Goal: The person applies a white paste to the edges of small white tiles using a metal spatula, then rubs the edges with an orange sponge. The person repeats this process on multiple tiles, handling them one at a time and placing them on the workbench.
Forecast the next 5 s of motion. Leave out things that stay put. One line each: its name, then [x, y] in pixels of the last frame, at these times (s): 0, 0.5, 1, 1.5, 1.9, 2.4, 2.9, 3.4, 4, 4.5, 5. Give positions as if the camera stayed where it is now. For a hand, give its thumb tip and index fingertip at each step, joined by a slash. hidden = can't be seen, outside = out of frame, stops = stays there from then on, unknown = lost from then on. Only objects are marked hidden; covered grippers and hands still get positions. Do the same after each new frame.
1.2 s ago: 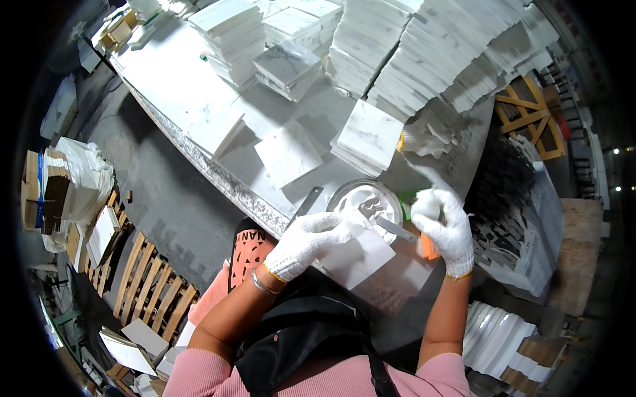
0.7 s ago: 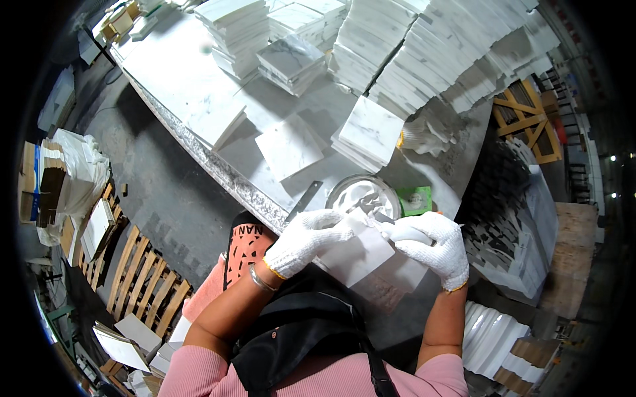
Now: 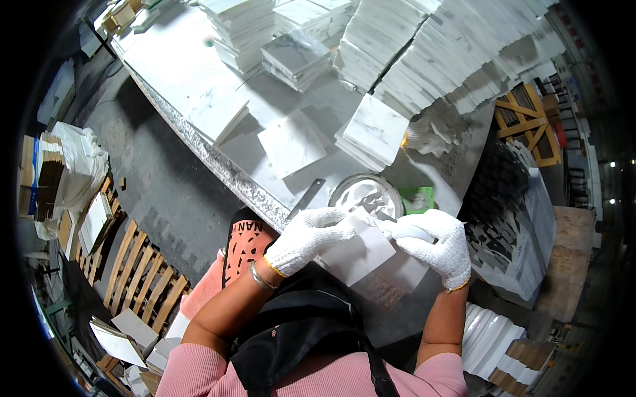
small white square tile: [357, 251] [356, 251] [356, 252] [355, 251] [352, 245] [346, 244] [344, 240] [345, 238] [348, 210] [376, 281] [402, 274]
small white squeeze bottle: [405, 231] [405, 231] [404, 230] [437, 200] [405, 165] stops
flat metal spatula: [386, 216] [386, 216] [386, 216] [386, 216] [386, 216] [394, 222] [384, 222] [390, 218] [393, 231] [424, 238] [439, 233]
green sanding sponge: [416, 200] [416, 200] [416, 200] [416, 200] [416, 200] [416, 200] [416, 200] [416, 200] [416, 200] [416, 200] [404, 186]
left hand: [351, 231]/[350, 220] [351, 232]/[351, 219] [352, 232]/[353, 220] [349, 232]/[348, 220] [343, 230]/[343, 221] [336, 232]/[336, 218] [337, 232]/[335, 217] [337, 230]/[336, 216] [366, 210]/[376, 194] [373, 273]/[378, 255] [410, 267]/[412, 257]
right hand: [402, 245]/[403, 225] [402, 244]/[403, 224] [401, 242]/[402, 223] [427, 217]/[429, 196] [407, 174]/[409, 156] [401, 232]/[407, 220] [392, 227]/[390, 217] [400, 232]/[402, 222] [403, 250]/[404, 235] [427, 249]/[425, 246] [447, 245]/[445, 238]

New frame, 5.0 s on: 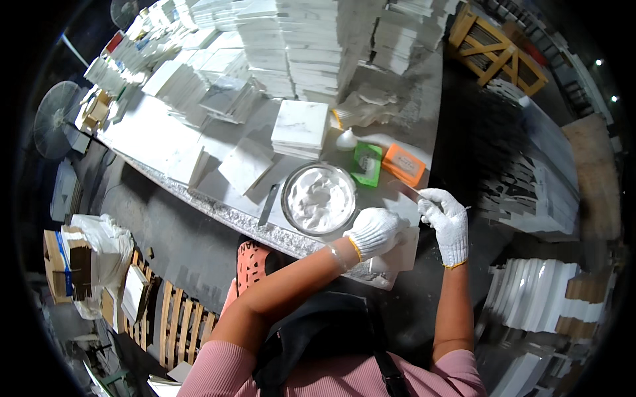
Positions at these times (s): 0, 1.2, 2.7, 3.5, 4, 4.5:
flat metal spatula: [409, 193] [342, 205] stops
orange sanding sponge: [403, 165] [443, 230] [428, 236] [427, 237] [430, 239] [435, 250]
left hand: [401, 239]/[401, 228] [389, 270]/[412, 228] stops
right hand: [422, 201]/[420, 195] [450, 226]/[448, 214] [433, 235]/[435, 225] [427, 234]/[431, 224] [430, 237]/[438, 224] [442, 248]/[444, 230]

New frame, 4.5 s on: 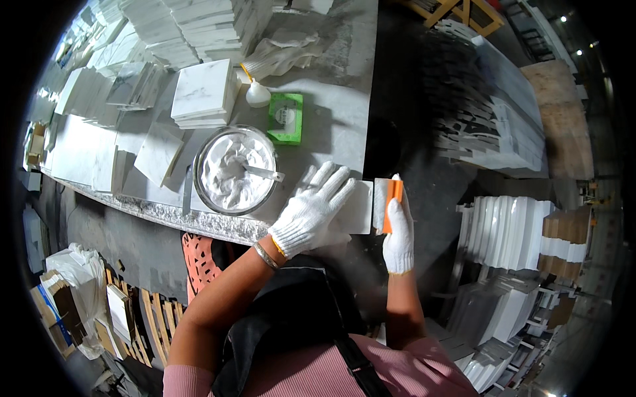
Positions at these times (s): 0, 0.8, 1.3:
right hand: [396, 202]/[396, 178] [385, 203]/[396, 178] [374, 201]/[392, 178]

